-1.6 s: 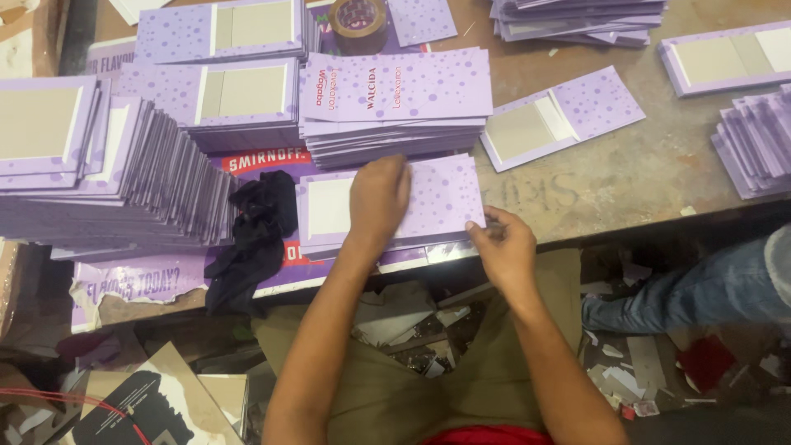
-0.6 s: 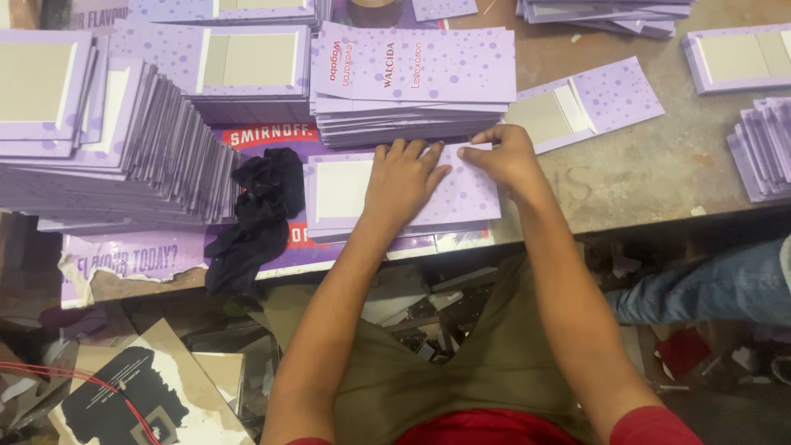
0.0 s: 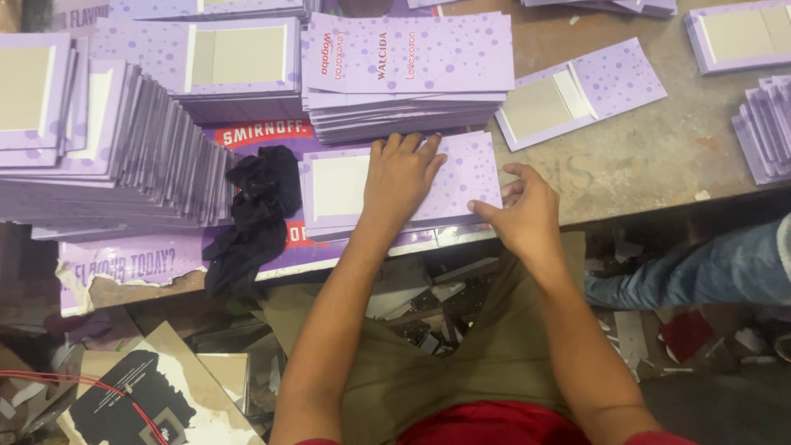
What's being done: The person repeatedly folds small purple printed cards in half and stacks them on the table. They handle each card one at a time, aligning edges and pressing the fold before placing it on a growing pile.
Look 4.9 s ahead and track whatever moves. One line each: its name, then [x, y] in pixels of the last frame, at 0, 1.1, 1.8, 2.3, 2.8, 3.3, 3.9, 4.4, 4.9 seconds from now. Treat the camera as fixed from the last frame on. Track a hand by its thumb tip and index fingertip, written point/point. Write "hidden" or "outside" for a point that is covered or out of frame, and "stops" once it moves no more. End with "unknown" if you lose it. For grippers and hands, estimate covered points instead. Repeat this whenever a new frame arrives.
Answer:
left hand: [444, 158]/[437, 136] [444, 161]/[438, 139] [444, 164]/[439, 140] [445, 166]/[440, 142] [445, 164]/[439, 141] [446, 166]/[442, 143] [442, 161]/[433, 132] [450, 152]/[422, 128] [452, 135]/[426, 121]
right hand: [473, 207]/[503, 172] [466, 172]/[484, 153] [463, 185]/[493, 149] [460, 146]/[494, 130] [459, 168]/[503, 133] [463, 186]/[502, 152] [464, 212]/[499, 181] [463, 204]/[494, 177] [461, 201]/[493, 179]

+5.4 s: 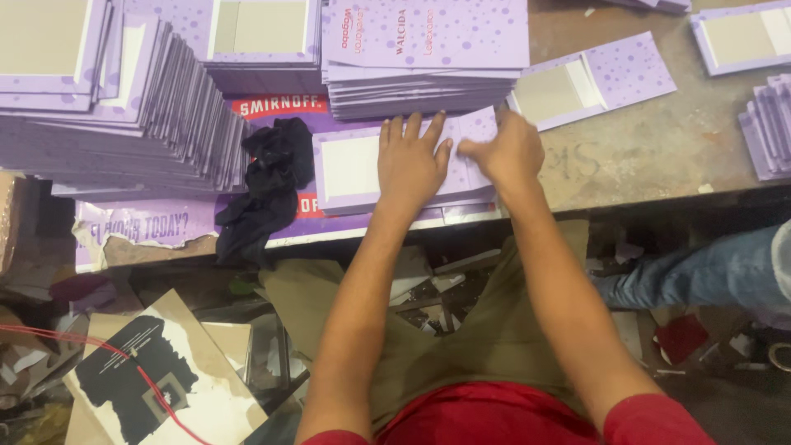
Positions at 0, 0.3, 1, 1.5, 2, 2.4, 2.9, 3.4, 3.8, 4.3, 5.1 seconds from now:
purple dotted printed card: [407, 158] [404, 149] [404, 154] [407, 154] [395, 159] [408, 158] [413, 152] [404, 154] [408, 151] [428, 154] [442, 139]
left hand: [449, 142]/[441, 111] [447, 133]/[442, 103] [422, 137]/[412, 119] [406, 144]/[398, 120] [409, 146]/[401, 126] [416, 141]/[398, 125] [420, 122]/[410, 117] [415, 141]/[391, 116] [424, 142]/[393, 119] [420, 162]/[402, 135] [423, 157]/[400, 117]
right hand: [459, 148]/[486, 126] [463, 117]/[489, 112] [477, 152]/[483, 140] [459, 161]/[474, 138] [405, 194]/[424, 138] [450, 161]/[443, 147] [471, 156]/[463, 155] [462, 158]/[457, 152] [467, 156]/[463, 148] [500, 158]/[491, 157] [504, 142]/[491, 121]

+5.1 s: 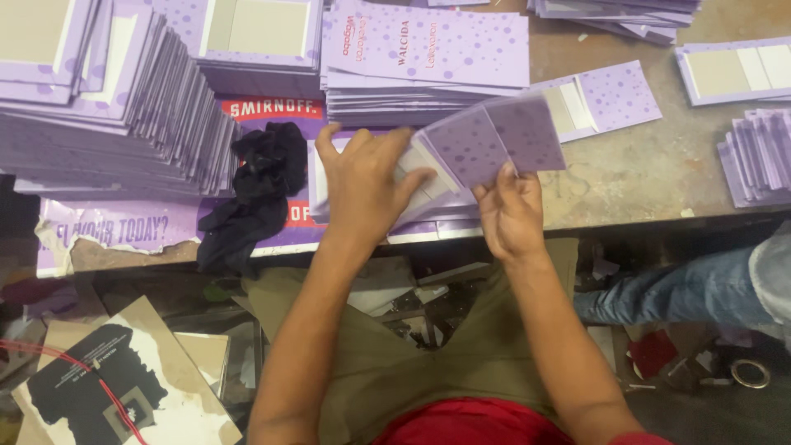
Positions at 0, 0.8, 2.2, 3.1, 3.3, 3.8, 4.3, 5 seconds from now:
purple dotted printed card: [451, 161] [404, 162] [402, 172] [430, 49] stops
purple dotted printed card: [402, 192] [402, 192] [402, 192] [402, 192] [402, 192] [416, 166] [405, 169] [401, 172]
left hand: [430, 176]/[408, 135] [400, 200]/[426, 168] [416, 175]/[409, 140] [392, 71]/[395, 78] [392, 72]/[397, 79] [455, 157]/[441, 120] [448, 159]/[430, 126] [447, 160]/[431, 133]
right hand: [510, 165]/[497, 143] [464, 160]/[484, 138] [451, 181]/[455, 161] [476, 254]/[492, 243] [466, 241]/[482, 235] [491, 215]/[500, 201] [481, 188]/[497, 185] [468, 185]/[499, 174]

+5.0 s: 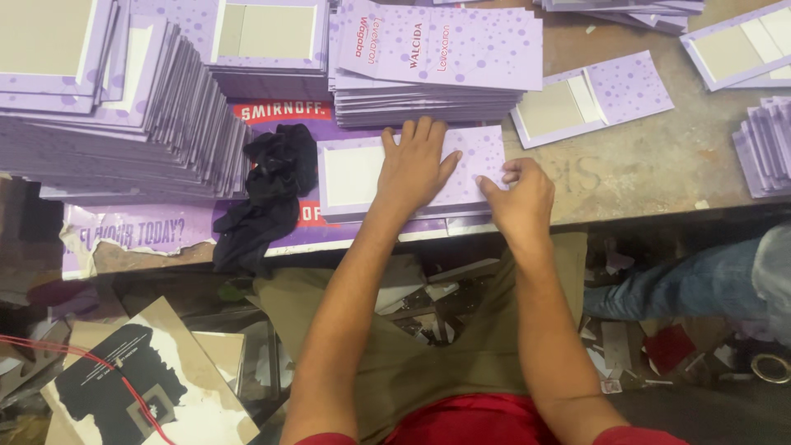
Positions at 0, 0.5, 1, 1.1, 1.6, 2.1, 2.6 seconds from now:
purple dotted printed card: [413, 169] [412, 160] [419, 155] [419, 154] [423, 151] [418, 156] [415, 159]
right hand: [479, 180]/[510, 167] [480, 170]/[519, 159] [479, 166]/[504, 174] [485, 161]/[505, 175] [482, 162]/[507, 175] [476, 154]/[498, 170] [474, 172]/[490, 148]

